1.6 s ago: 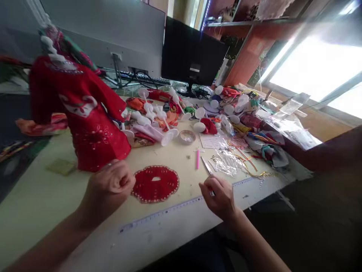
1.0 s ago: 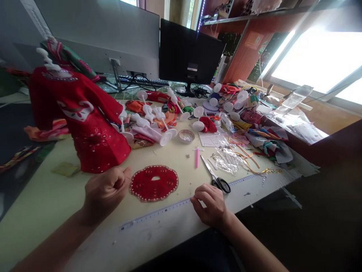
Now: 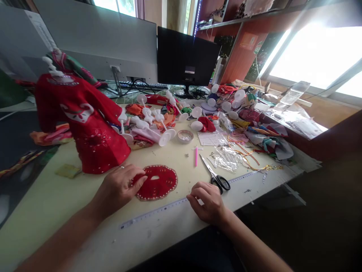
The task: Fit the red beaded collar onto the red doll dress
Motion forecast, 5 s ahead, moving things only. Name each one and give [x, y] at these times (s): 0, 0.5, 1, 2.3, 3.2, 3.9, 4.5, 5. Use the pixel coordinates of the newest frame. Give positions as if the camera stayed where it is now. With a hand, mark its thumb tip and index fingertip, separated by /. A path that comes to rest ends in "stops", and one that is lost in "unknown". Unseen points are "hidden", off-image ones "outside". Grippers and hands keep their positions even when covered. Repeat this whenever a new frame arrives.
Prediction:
left hand: [145, 176]/[144, 175] [150, 184]/[150, 176] stops
right hand: [190, 195]/[193, 202] [185, 203]/[190, 207] [194, 208]/[197, 211] [291, 162]/[285, 160] [251, 156]/[247, 155] [241, 150]/[239, 150] [230, 152]/[233, 153] [235, 151]/[236, 150]

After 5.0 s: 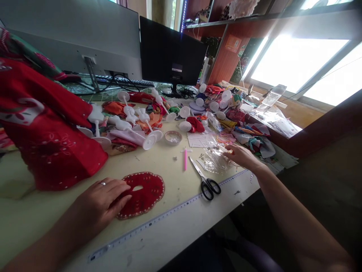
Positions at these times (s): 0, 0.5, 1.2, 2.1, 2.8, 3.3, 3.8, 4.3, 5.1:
thin silver rhinestone strip: hidden hidden hidden hidden [220, 153] [219, 148] [215, 145] [156, 178] [127, 198]
left hand: [129, 197]/[131, 189] [129, 198]/[131, 189] [129, 198]/[131, 189] [129, 198]/[131, 189] [129, 197]/[131, 189] [130, 198]/[131, 190] [128, 197]/[131, 191] [120, 187]/[125, 190] [123, 200]/[126, 205]
right hand: [224, 152]/[224, 150] [223, 155]/[220, 152] [222, 155]/[221, 155] [220, 153]/[219, 157] [222, 151]/[222, 155] [222, 148]/[221, 151] [220, 146]/[219, 148] [165, 174]/[159, 174] [142, 193]/[126, 196]

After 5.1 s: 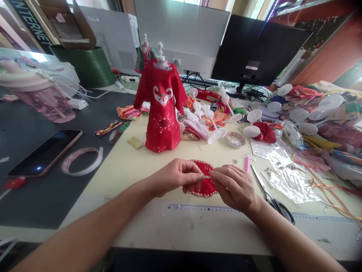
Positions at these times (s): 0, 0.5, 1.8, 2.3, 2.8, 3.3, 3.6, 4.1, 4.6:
thin silver rhinestone strip: [207, 177] [206, 175] [202, 172] stops
left hand: [207, 177]/[204, 182] [204, 177]/[203, 181] [197, 171]/[197, 176] [197, 168]/[194, 175] [197, 169]/[193, 178] [195, 170]/[193, 178] [195, 170]/[193, 177] [195, 171]/[193, 178] [193, 172]/[193, 177]
right hand: [216, 179]/[209, 174] [212, 177]/[209, 179] [210, 172]/[208, 176] stops

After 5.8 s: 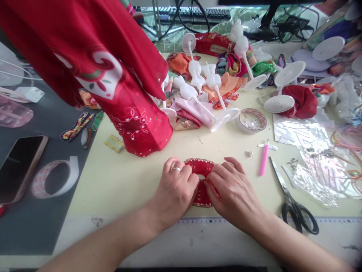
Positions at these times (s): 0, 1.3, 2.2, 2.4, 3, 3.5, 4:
left hand: [191, 179]/[190, 187] [192, 178]/[190, 186] [194, 177]/[189, 185] [192, 176]/[189, 185] [192, 197]/[193, 196] [191, 198]/[195, 190] [195, 204]/[198, 192]
right hand: [212, 179]/[212, 189] [218, 177]/[214, 183] [210, 190]/[201, 187] [210, 190]/[201, 187] [208, 192]/[200, 187] [208, 192]/[200, 186] [203, 194]/[195, 190]

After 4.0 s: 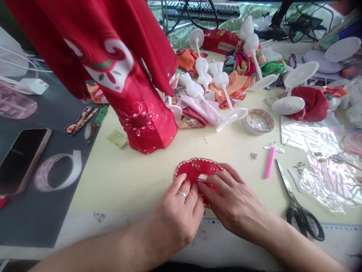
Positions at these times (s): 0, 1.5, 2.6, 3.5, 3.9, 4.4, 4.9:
right hand: [207, 194]/[199, 190] [207, 192]/[197, 186] [208, 193]/[197, 184] [218, 187]/[214, 189] [218, 192]/[211, 189] [214, 196]/[212, 193] [216, 195]/[213, 195]

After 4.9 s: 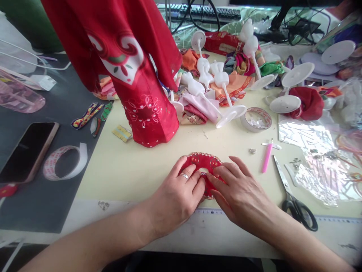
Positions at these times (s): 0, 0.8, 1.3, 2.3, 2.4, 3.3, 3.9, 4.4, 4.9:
left hand: [201, 192]/[204, 180] [203, 192]/[204, 180] [201, 190]/[203, 179] [202, 192]/[203, 182] [202, 191]/[204, 181] [202, 190]/[203, 180] [202, 191]/[205, 180] [202, 191]/[203, 181] [197, 174]/[197, 165]
right hand: [215, 186]/[212, 187] [215, 189]/[206, 191] [217, 191]/[211, 195] [215, 191]/[207, 191] [214, 191]/[207, 191] [214, 190]/[207, 186] [213, 191]/[206, 188] [214, 191]/[206, 188] [218, 182]/[209, 173]

